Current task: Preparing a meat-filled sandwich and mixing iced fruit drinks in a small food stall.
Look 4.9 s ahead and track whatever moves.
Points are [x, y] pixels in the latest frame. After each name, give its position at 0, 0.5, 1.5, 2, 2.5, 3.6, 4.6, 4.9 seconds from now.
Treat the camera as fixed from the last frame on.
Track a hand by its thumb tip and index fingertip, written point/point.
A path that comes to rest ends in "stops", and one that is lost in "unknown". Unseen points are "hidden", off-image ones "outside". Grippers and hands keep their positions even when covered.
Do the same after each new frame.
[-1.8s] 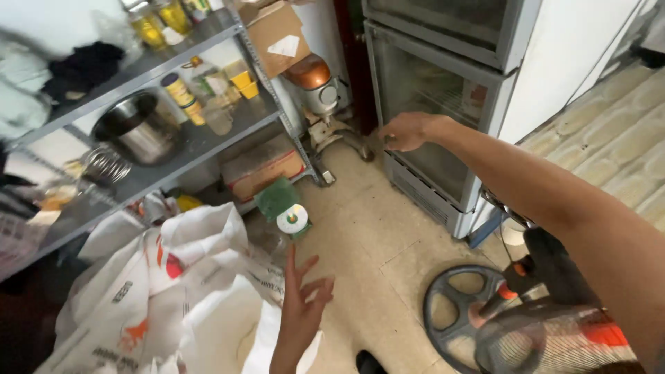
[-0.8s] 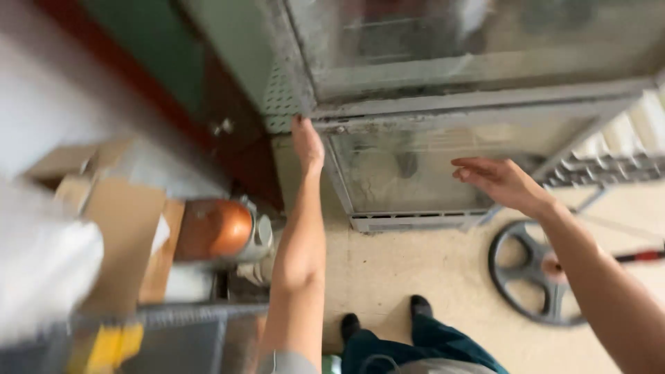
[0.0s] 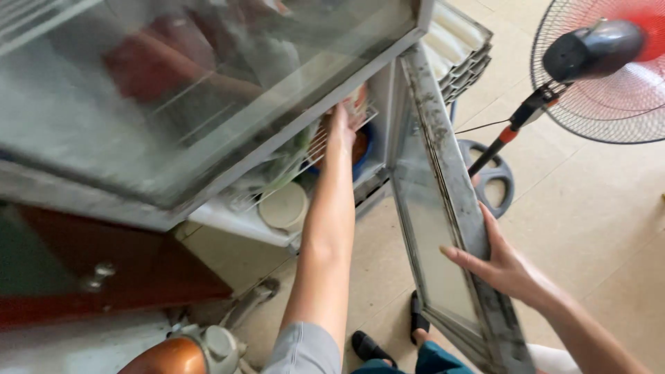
lower glass fridge door: [452, 223] [491, 195] [441, 270] [507, 231] hidden hidden hidden hidden
cream tub of passion fruit pulp: [355, 104] [351, 107] outside [614, 336] outside outside outside outside
metal ladle: hidden hidden outside [608, 291] outside outside outside outside
left hand: [338, 91]/[345, 100] [325, 114]/[331, 116] outside unknown
right hand: [437, 256]/[467, 201] [538, 234]/[534, 183] [399, 262]/[426, 213] [585, 315]/[572, 319] outside outside outside outside

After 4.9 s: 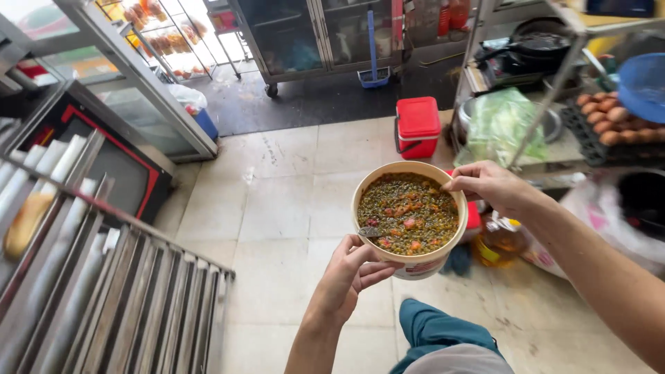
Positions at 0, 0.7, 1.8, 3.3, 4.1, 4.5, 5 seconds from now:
cream tub of passion fruit pulp: [409, 218] [329, 26] outside outside stops
metal ladle: [370, 232] [307, 22] hidden outside outside outside outside
left hand: [374, 253]/[377, 243] [302, 21]/[308, 22] outside outside outside stops
right hand: [451, 188]/[449, 193] [346, 1]/[346, 7] outside outside outside outside outside

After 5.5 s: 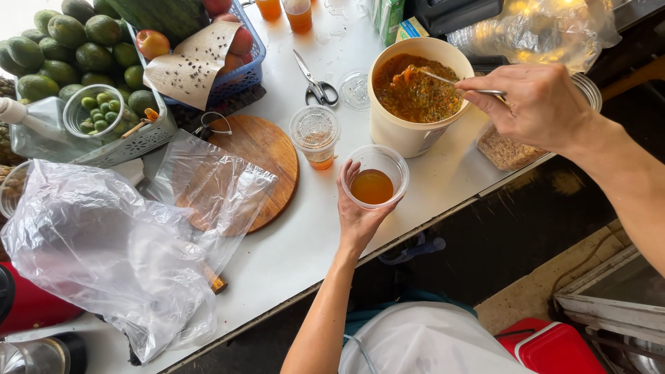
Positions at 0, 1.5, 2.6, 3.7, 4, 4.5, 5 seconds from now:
metal ladle: [449, 81] [439, 109] [472, 41] [436, 134] [442, 137] [426, 154] [424, 146]
large clear plastic cup with orange syrup: [374, 179] [373, 179] [381, 147] [386, 127] [386, 134] [389, 161] [395, 160]
left hand: [399, 201]/[352, 159] [403, 199]/[351, 158] [412, 168]/[356, 122] [418, 150]/[355, 106] [417, 159]/[360, 113] [419, 186]/[362, 134] [422, 187]/[367, 135]
right hand: [470, 95]/[463, 87] [486, 125]/[458, 123] outside [489, 167]/[485, 151] [515, 158]/[503, 143] [488, 145]/[489, 147] [488, 142]/[493, 160]

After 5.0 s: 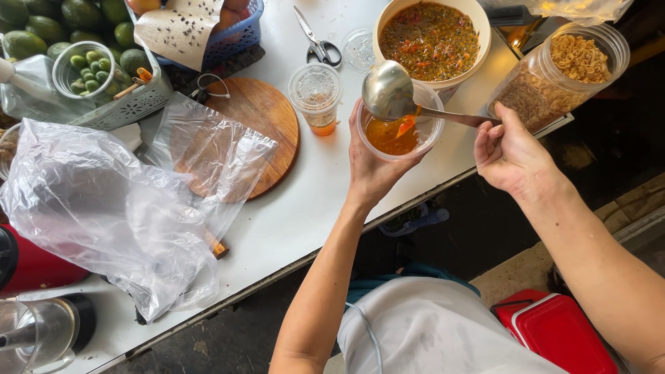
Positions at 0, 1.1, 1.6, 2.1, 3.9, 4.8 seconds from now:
metal ladle: [431, 110] [422, 120] [458, 29] hidden hidden [469, 42]
large clear plastic cup with orange syrup: [399, 123] [389, 122] [367, 152] [374, 147] stops
left hand: [427, 150]/[370, 95] [413, 153]/[361, 98] [393, 173]/[341, 132] [326, 152]/[307, 137] [339, 135]/[314, 97] [351, 131]/[319, 103]
right hand: [500, 104]/[504, 124] [493, 170]/[492, 157] [513, 42]/[503, 31] [379, 54]/[372, 30] unknown

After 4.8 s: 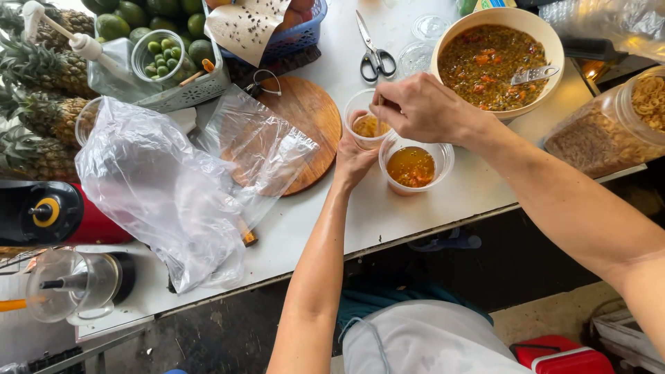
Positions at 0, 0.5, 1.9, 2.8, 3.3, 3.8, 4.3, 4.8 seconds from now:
small clear plastic cup with orange syrup: [369, 117] [370, 116] [456, 247] hidden hidden hidden hidden hidden
wooden stirring stick: [379, 114] [392, 92] hidden hidden hidden hidden hidden hidden
left hand: [391, 144]/[364, 112] [390, 145]/[368, 115] [632, 354]/[639, 344] outside outside outside outside unknown
right hand: [380, 100]/[383, 105] [399, 58]/[400, 60] outside outside outside outside unknown

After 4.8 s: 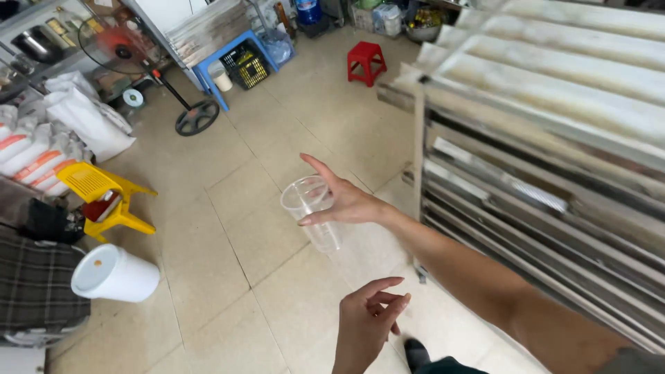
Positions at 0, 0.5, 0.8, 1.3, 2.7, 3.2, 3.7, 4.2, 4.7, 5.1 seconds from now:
clear plastic cup: [314, 210] [223, 47] [272, 4] outside [318, 32] stops
left hand: [408, 304]/[403, 285] [273, 107]/[270, 104] [282, 36]/[283, 36] outside [323, 33]/[316, 32] stops
right hand: [307, 226]/[304, 156] [221, 56]/[215, 27] [270, 12]/outside outside [315, 22]/[316, 22] stops

